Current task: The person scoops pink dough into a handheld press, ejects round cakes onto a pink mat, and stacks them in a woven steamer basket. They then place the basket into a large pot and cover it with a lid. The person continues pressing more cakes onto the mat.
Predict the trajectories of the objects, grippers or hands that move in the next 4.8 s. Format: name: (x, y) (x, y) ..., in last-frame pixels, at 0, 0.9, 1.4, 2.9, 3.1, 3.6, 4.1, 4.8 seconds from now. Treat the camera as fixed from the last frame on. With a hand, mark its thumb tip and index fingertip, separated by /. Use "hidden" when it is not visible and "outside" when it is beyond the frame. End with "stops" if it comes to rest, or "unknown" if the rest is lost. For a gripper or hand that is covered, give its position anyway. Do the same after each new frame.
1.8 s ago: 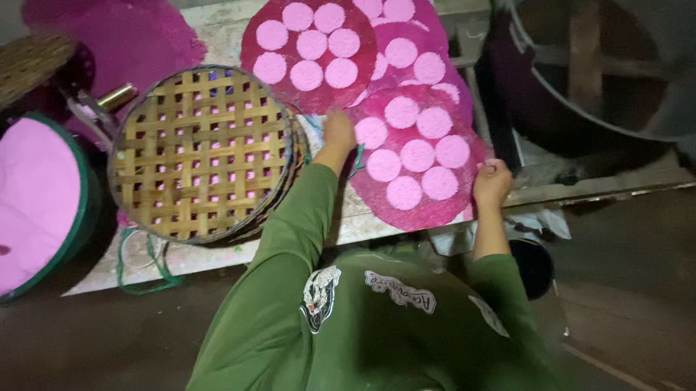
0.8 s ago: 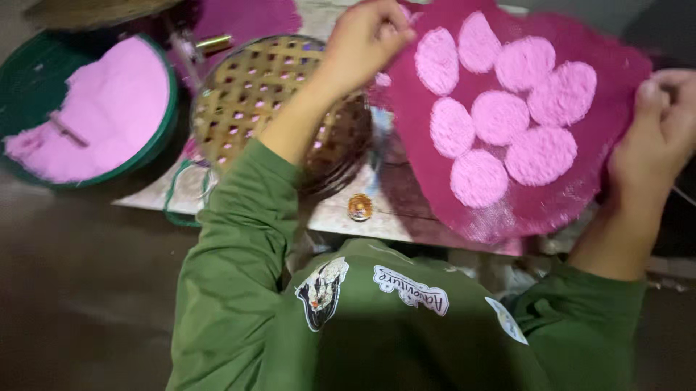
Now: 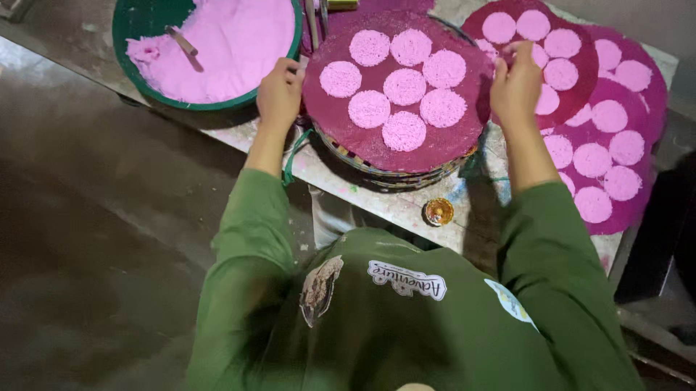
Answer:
round woven bamboo tray: outside outside outside outside outside outside (397, 71) (395, 82)
small orange cup: (438, 212) (383, 133) (384, 40) (397, 15) (397, 15) (397, 15) hidden hidden
small blue cup: hidden (365, 135) (344, 123) (344, 123) (344, 123) (344, 123) hidden hidden
small pink cup: hidden (311, 102) (311, 106) (488, 81) (488, 81) (488, 81) hidden hidden
left hand: (301, 76)/(295, 70) (318, 122)/(299, 89) (321, 117)/(302, 94) outside outside outside (299, 103)/(284, 73) (298, 112)/(285, 88)
right hand: (501, 62)/(507, 58) (379, 161)/(381, 121) (372, 65)/(378, 24) (547, 113)/(559, 99) (568, 136)/(579, 126) (553, 102)/(573, 75) (480, 95)/(502, 70) (467, 98)/(489, 74)

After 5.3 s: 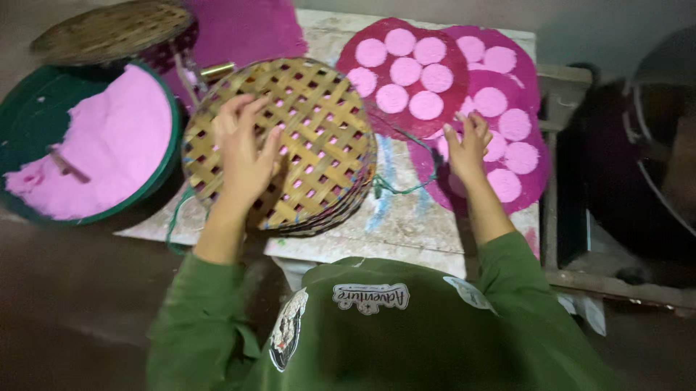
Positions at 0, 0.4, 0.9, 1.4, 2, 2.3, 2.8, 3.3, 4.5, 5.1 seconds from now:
red mesh mat with cakes: (403, 74) (403, 74) (400, 82) (400, 84) (401, 83) (404, 80) outside (293, 67) (258, 127) (258, 127)
small dark purple cup: hidden hidden hidden hidden hidden hidden hidden hidden (205, 172) (241, 193)
left hand: (276, 135)/(264, 106) (356, 50)/(357, 45) (347, 65)/(340, 67) (346, 74)/(342, 84) (354, 75)/(345, 86) (349, 68)/(345, 65) outside unknown
right hand: (444, 128)/(454, 114) (475, 100)/(477, 98) (465, 94)/(473, 100) (458, 92)/(465, 93) (460, 89)/(463, 84) (463, 86)/(458, 81) outside (400, 4)/outside (379, 106)/(372, 104) (266, 190)/(260, 150)

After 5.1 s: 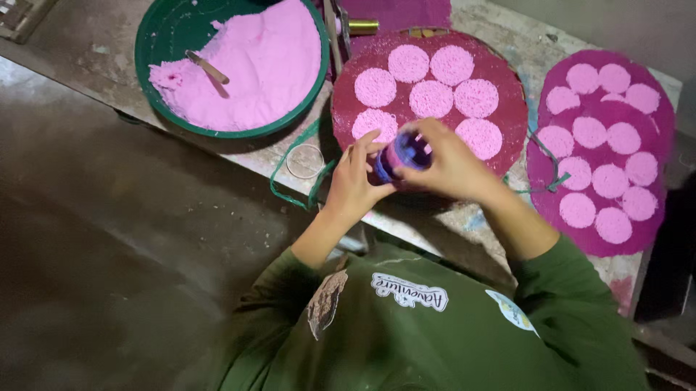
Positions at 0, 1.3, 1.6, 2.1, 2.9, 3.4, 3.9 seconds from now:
magenta mesh mat with cakes: (600, 179) (600, 179) (600, 179) (600, 179) (600, 179) (600, 179) (587, 187)
round woven bamboo tray: hidden outside outside (454, 9) (433, 109) (447, 126) (447, 126)
small dark blue cup: (412, 149) (510, 88) (507, 93) hidden hidden hidden hidden
small bright pink cup: (395, 159) (368, 59) (368, 59) hidden hidden hidden hidden
left hand: (401, 186)/(377, 128) outside outside (302, 57)/(299, 20) (326, 124)/(311, 101) (453, 218)/(463, 211) (536, 132)/(529, 124)
right hand: (397, 170)/(404, 128) (486, 104)/(529, 76) (539, 111)/(569, 87) (601, 82)/(577, 56) (516, 141)/(519, 144) (591, 222)/(608, 223) (648, 236)/(652, 232)

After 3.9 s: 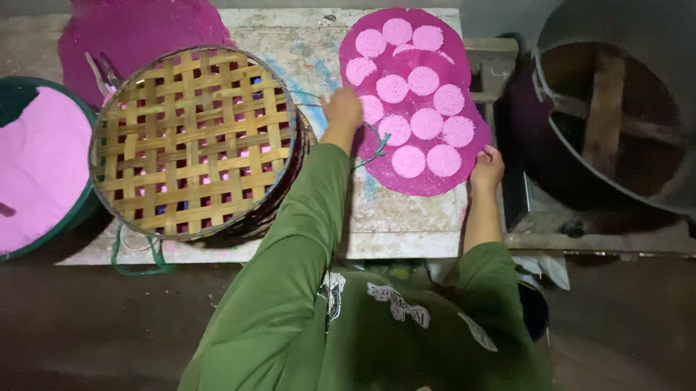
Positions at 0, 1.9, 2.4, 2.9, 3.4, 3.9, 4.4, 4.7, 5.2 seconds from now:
magenta mesh mat with cakes: (419, 125) outside (190, 48) (194, 111) (207, 126) stops
left hand: (356, 98)/(350, 92) outside (16, 37)/(22, 50) (110, 163)/(95, 163) (122, 197)/(105, 191) (135, 199)/(120, 190) (147, 199)/(127, 190) (155, 202)/(137, 193) (135, 205)/(128, 195)
right hand: (482, 144)/(486, 139) outside (288, 0)/outside (307, 82)/(299, 55) (402, 112)/(404, 108) (377, 106)/(383, 96) (325, 129)/(322, 132) (331, 145)/(326, 142) (336, 150)/(331, 150)

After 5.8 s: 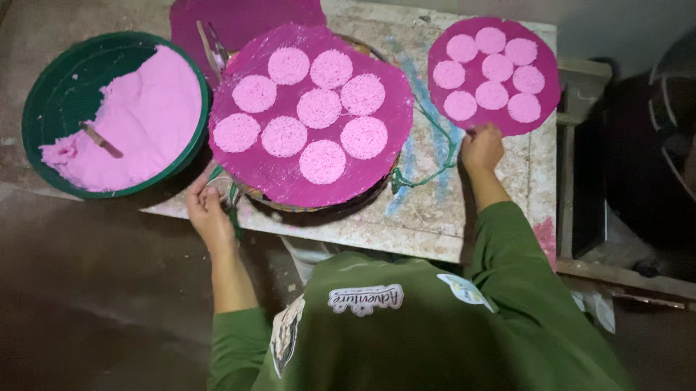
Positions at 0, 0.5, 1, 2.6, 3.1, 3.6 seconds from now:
magenta mesh mat with cakes: (494, 75) (501, 83) (507, 177) (320, 59) (317, 97) (317, 97)
left hand: (212, 189)/(205, 177) (214, 198)/(209, 197) (456, 191)/(464, 179) unknown
right hand: (468, 136)/(471, 129) (488, 136)/(494, 132) (531, 224)/(537, 225) outside (412, 60)/(417, 54) (443, 120)/(453, 120)

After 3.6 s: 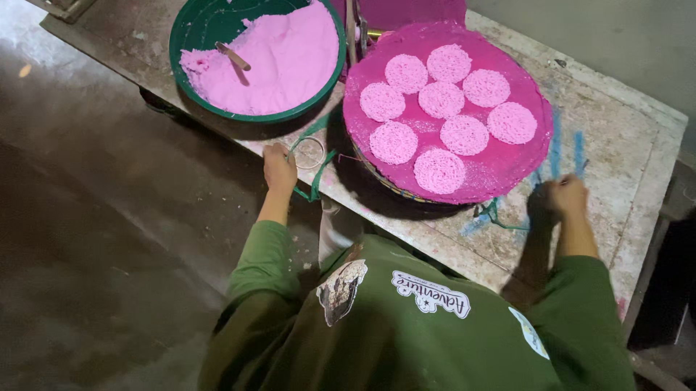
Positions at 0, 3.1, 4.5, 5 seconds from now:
magenta mesh mat with cakes: (446, 109) outside outside hidden
woven steamer basket stack with green cords: (408, 195) outside outside hidden
right hand: (547, 173)/(556, 177) outside outside outside

